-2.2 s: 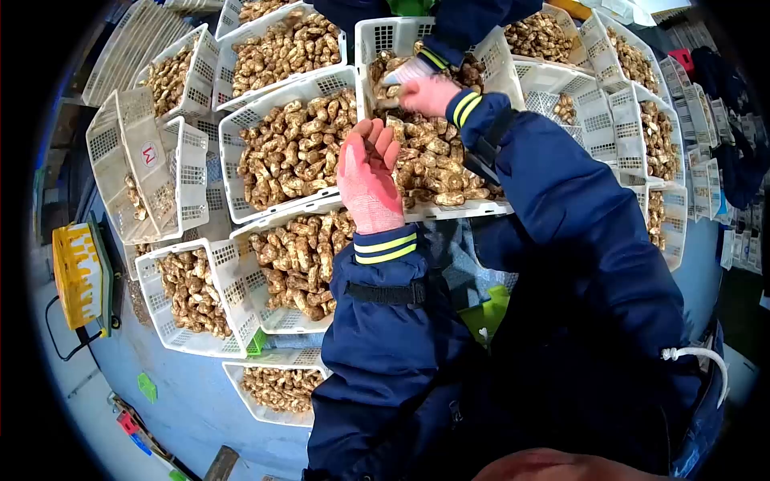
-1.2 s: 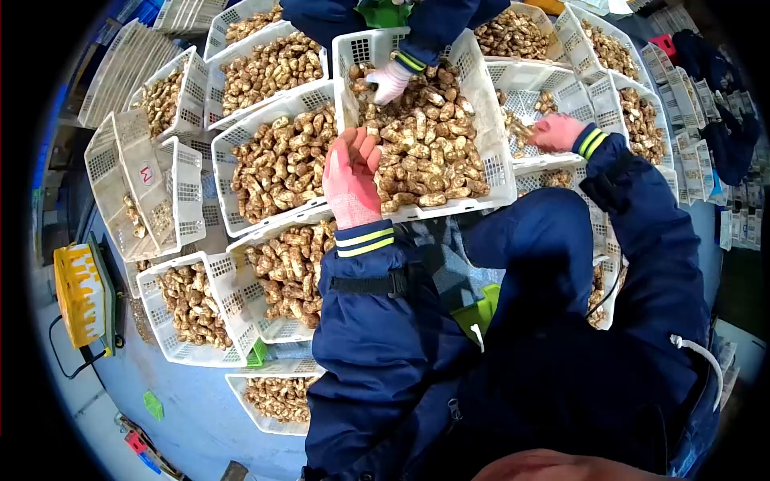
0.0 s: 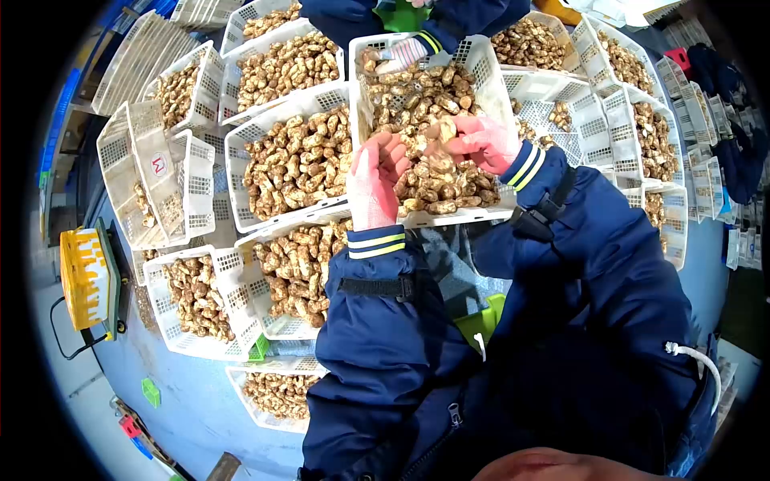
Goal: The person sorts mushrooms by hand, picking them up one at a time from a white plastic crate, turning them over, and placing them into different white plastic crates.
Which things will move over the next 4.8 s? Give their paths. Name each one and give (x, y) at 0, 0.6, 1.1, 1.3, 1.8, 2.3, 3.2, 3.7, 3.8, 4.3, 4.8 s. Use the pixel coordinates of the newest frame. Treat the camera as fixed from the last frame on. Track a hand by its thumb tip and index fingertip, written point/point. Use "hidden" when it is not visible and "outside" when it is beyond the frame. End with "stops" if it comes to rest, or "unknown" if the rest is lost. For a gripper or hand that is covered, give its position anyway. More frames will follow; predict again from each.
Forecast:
mottled tan mushroom: hidden (401, 137) (411, 138) (467, 145) hidden hidden hidden hidden hidden hidden hidden
brown-capped mushroom: hidden hidden hidden hidden hidden (444, 119) (412, 132) (336, 81) hidden hidden hidden
left hand: (370, 139)/(386, 133) (339, 145)/(354, 132) (336, 145)/(350, 134) (337, 145)/(350, 134) (343, 141)/(356, 131) (382, 139)/(382, 131) (416, 145)/(427, 146) (341, 141)/(345, 134) (333, 144)/(341, 136) (335, 142)/(344, 132) (329, 144)/(337, 134)
right hand: (453, 140)/(431, 131) (407, 134)/(401, 124) (434, 136)/(420, 128) (482, 138)/(468, 139) (455, 131)/(455, 131) (456, 117)/(451, 111) (445, 113)/(430, 109) (374, 74)/(367, 79) (376, 88)/(373, 86) (425, 148)/(425, 143) (428, 138)/(425, 130)

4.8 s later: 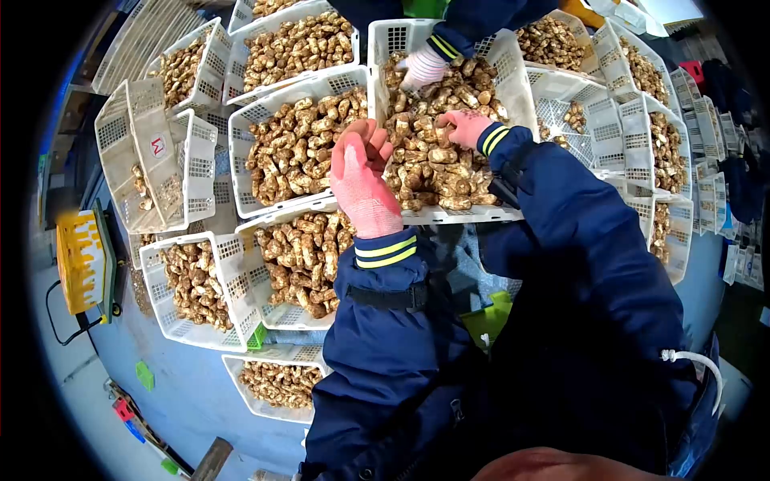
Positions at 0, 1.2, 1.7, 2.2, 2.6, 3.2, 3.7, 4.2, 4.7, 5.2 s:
white-stemmed mushroom: (443, 135) (427, 129) (464, 165) hidden hidden hidden hidden hidden hidden hidden
white-stemmed mushroom: hidden hidden hidden hidden hidden hidden hidden (441, 164) (434, 130) (505, 133)
left hand: (350, 133)/(358, 121) (350, 132)/(360, 120) (350, 134)/(360, 122) (352, 131)/(363, 120) (355, 129)/(367, 118) (357, 133)/(369, 120) (354, 130)/(366, 118) (358, 129)/(370, 117) (362, 128)/(374, 118) (365, 128)/(376, 117)
right hand: (447, 131)/(444, 122) (442, 130)/(431, 119) (468, 174)/(452, 157) (442, 138)/(441, 131) (449, 152)/(445, 138) (444, 153)/(425, 136) (438, 154)/(434, 146) (451, 180)/(443, 166) (446, 136)/(425, 118) (517, 134)/(495, 122)

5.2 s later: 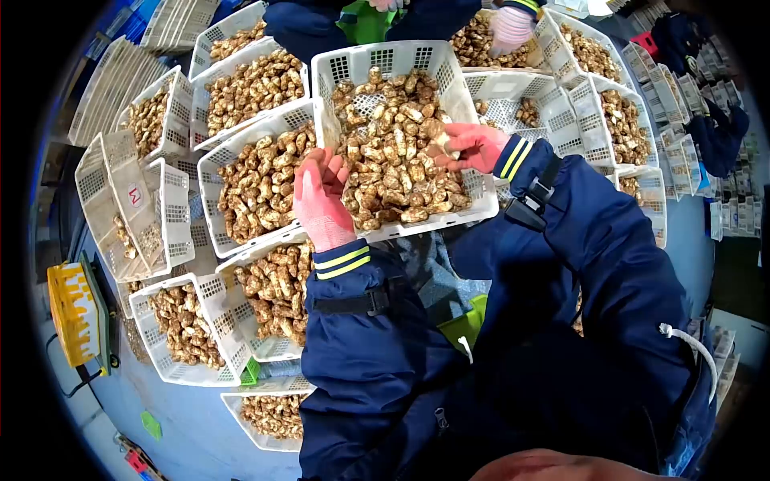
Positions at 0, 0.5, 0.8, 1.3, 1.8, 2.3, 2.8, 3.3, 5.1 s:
white-stemmed mushroom: (440, 141) (435, 138) (436, 148) (468, 142) hidden hidden hidden hidden hidden
curved tan mushroom: hidden hidden hidden hidden (392, 181) (401, 160) (417, 170) (409, 168) (506, 56)
left hand: (306, 159)/(317, 148) (311, 158)/(322, 147) (314, 156)/(325, 146) (313, 159)/(324, 149) (314, 157)/(324, 148) (316, 155)/(328, 145) (318, 156)/(328, 147) (330, 154)/(335, 149) (337, 150)/(344, 147)
right hand: (451, 139)/(431, 131) (449, 112)/(412, 125) (440, 120)/(403, 140) (473, 128)/(462, 134) (403, 193)/(395, 176) (418, 156)/(388, 142) (426, 174)/(397, 154) (414, 179)/(402, 153) (507, 67)/(498, 67)

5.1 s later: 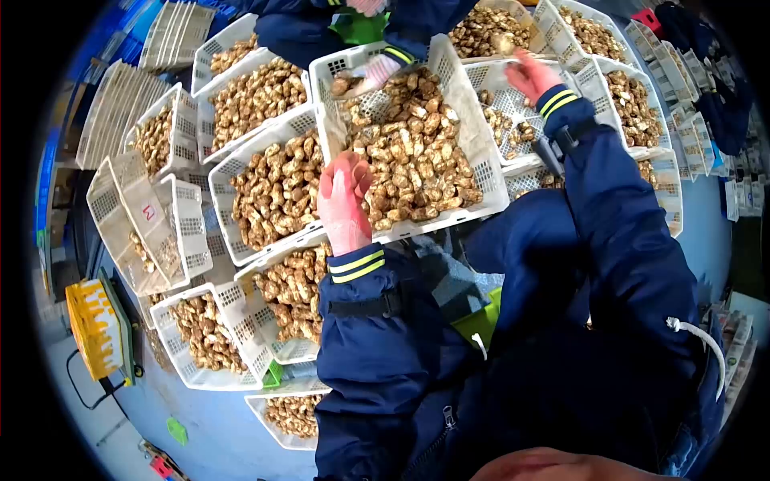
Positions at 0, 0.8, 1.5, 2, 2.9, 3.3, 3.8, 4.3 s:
left hand: (338, 157)/(345, 153) (328, 163)/(336, 153) (336, 162)/(341, 155) (348, 158)/(360, 151) (372, 159)/(360, 155) (372, 159)/(359, 155) (360, 157)/(358, 155) (339, 155)/(344, 152)
right hand: (506, 56)/(498, 57) (418, 175)/(401, 165) (401, 153)/(381, 143) (402, 169)/(374, 145) (401, 176)/(389, 155) (400, 177)/(386, 155) (401, 178)/(381, 140) (406, 154)/(389, 154)

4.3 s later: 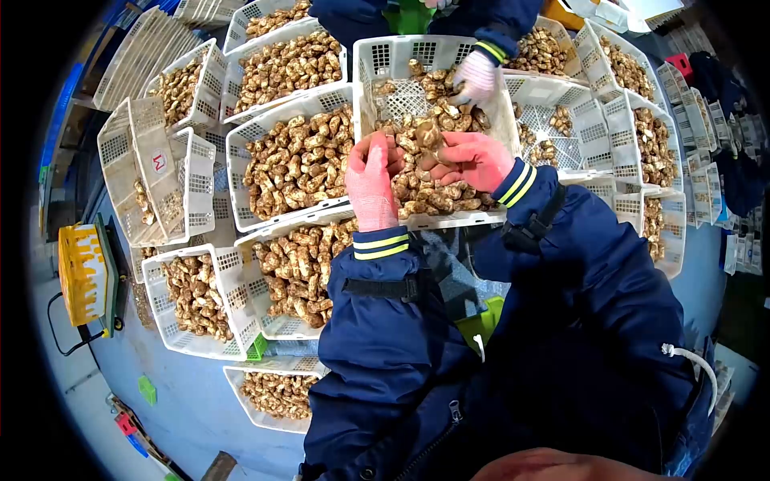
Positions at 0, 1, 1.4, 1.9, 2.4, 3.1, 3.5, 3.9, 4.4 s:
small brown mushroom: hidden (438, 179) (429, 205) hidden hidden hidden hidden hidden hidden
pale-stemmed mushroom: hidden hidden hidden hidden (420, 173) (419, 152) hidden hidden hidden
left hand: (381, 133)/(384, 132) (365, 137)/(369, 130) (342, 143)/(347, 133) (332, 146)/(338, 136) (335, 144)/(341, 134) (330, 146)/(335, 135) (340, 141)/(344, 132) (413, 145)/(405, 142) (381, 134)/(390, 137)
right hand: (447, 146)/(429, 143) (440, 158)/(441, 167) (425, 181)/(435, 188) (446, 184)/(433, 171) (431, 176)/(416, 164) (425, 156)/(417, 158) (436, 173)/(438, 159) (420, 151)/(404, 140) (439, 164)/(433, 151)

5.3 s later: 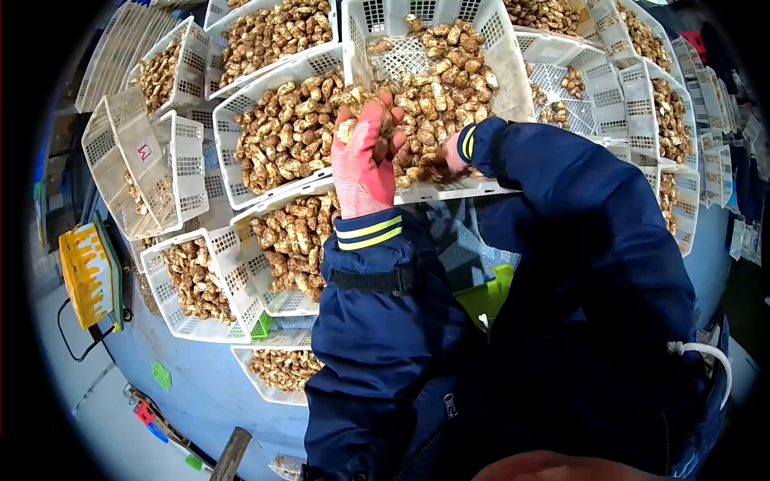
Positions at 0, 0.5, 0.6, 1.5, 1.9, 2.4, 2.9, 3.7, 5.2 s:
thick tan mushroom: (355, 100) (372, 99) (377, 102) hidden hidden hidden hidden hidden hidden
thick white-stemmed mushroom: hidden hidden hidden hidden (447, 147) (398, 127) (395, 122) (373, 124) (416, 134)
left hand: (367, 105)/(371, 96) (373, 114)/(367, 98) (377, 116)/(374, 102) (305, 96)/(335, 77) (342, 113)/(356, 103) (392, 120)/(396, 111) (398, 122)/(393, 117) (354, 104)/(364, 97) (424, 126)/(418, 116)
right hand: (452, 165)/(443, 159) (457, 173)/(446, 163) (457, 174)/(447, 164) (461, 171)/(460, 160) (452, 162)/(450, 148) (438, 105)/(432, 94) (465, 133)/(467, 133) (446, 84)/(440, 64) (480, 111)/(474, 102)

